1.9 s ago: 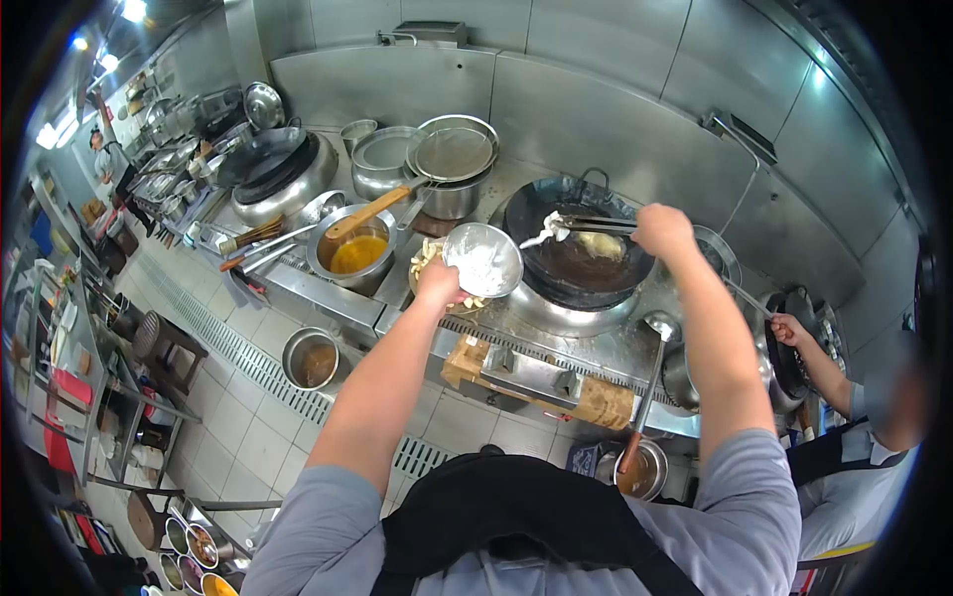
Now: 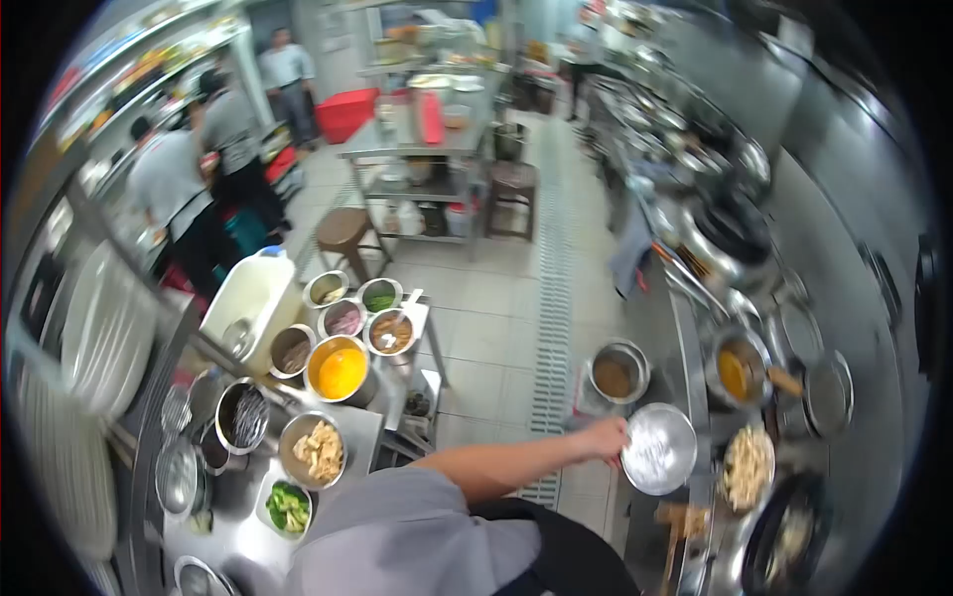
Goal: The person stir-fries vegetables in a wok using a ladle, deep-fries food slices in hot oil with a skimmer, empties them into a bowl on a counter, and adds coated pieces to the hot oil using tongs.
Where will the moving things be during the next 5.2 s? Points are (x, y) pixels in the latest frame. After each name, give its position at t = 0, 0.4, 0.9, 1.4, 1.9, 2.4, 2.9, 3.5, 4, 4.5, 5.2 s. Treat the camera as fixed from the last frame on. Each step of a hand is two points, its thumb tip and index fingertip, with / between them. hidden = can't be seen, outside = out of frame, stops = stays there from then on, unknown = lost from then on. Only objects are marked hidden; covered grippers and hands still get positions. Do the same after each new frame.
small steel bowl with white starch: (658, 448) (635, 451) (648, 464) (681, 477) (674, 541) outside outside outside outside (214, 591) outside
perforated steel skimmer: (746, 468) (746, 468) (751, 471) (752, 515) outside hidden (127, 570) (122, 574) (110, 550) hidden outside
pile of fried food slices: (746, 466) (746, 466) (756, 470) (753, 510) outside outside (173, 550) (188, 554) stops
left hand: (629, 440)/(630, 440) (580, 439)/(583, 439) (587, 444)/(589, 444) (649, 447)/(651, 450) (686, 491)/(683, 497) outside outside outside outside (281, 595)/(293, 587) (597, 582)/(588, 575)
right hand: (707, 595)/outside (713, 580)/(718, 584) (703, 481)/(699, 481) (660, 565)/(663, 563) (462, 591)/outside (188, 523)/(189, 523) (173, 507)/(175, 501) (147, 469)/(142, 466) (142, 471)/(131, 457) (124, 472)/(115, 465) outside

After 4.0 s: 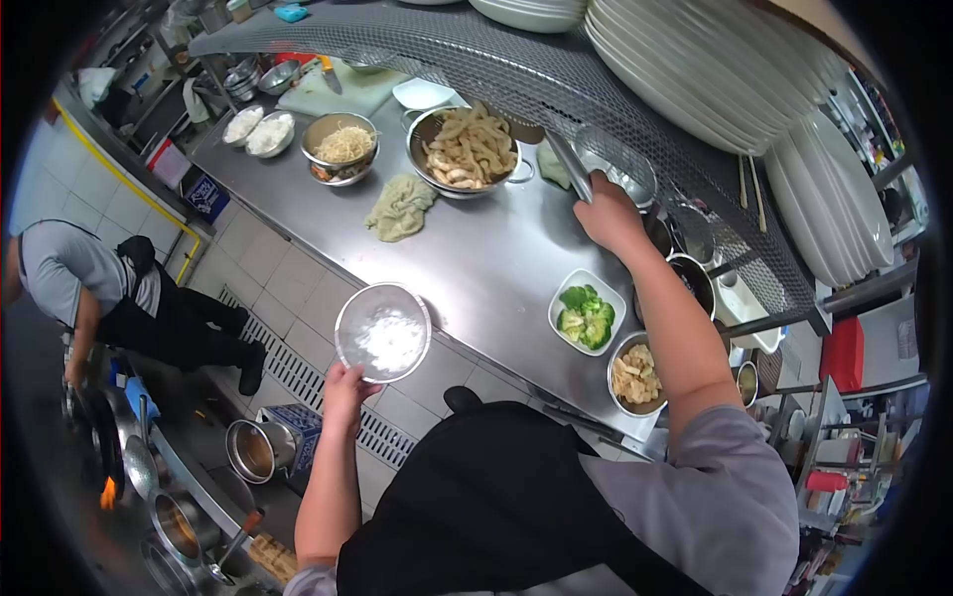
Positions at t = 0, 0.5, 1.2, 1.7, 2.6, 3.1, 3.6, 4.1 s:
small steel bowl with white starch: (383, 332) (464, 257) (416, 348) hidden hidden hidden hidden hidden
perforated steel skimmer: (506, 119) (463, 101) (228, 425) outside outside stops
left hand: (359, 364)/(364, 359) (435, 281)/(438, 291) (338, 494)/(347, 491) (458, 579)/(467, 565) (567, 501)/(566, 505) (610, 540)/(620, 538) (661, 534)/(663, 527) outside
right hand: (583, 203)/(594, 185) (591, 197)/(596, 177) (350, 403)/(341, 399) (360, 592)/(360, 588) (509, 593)/(513, 593) (550, 588)/(550, 585) outside outside

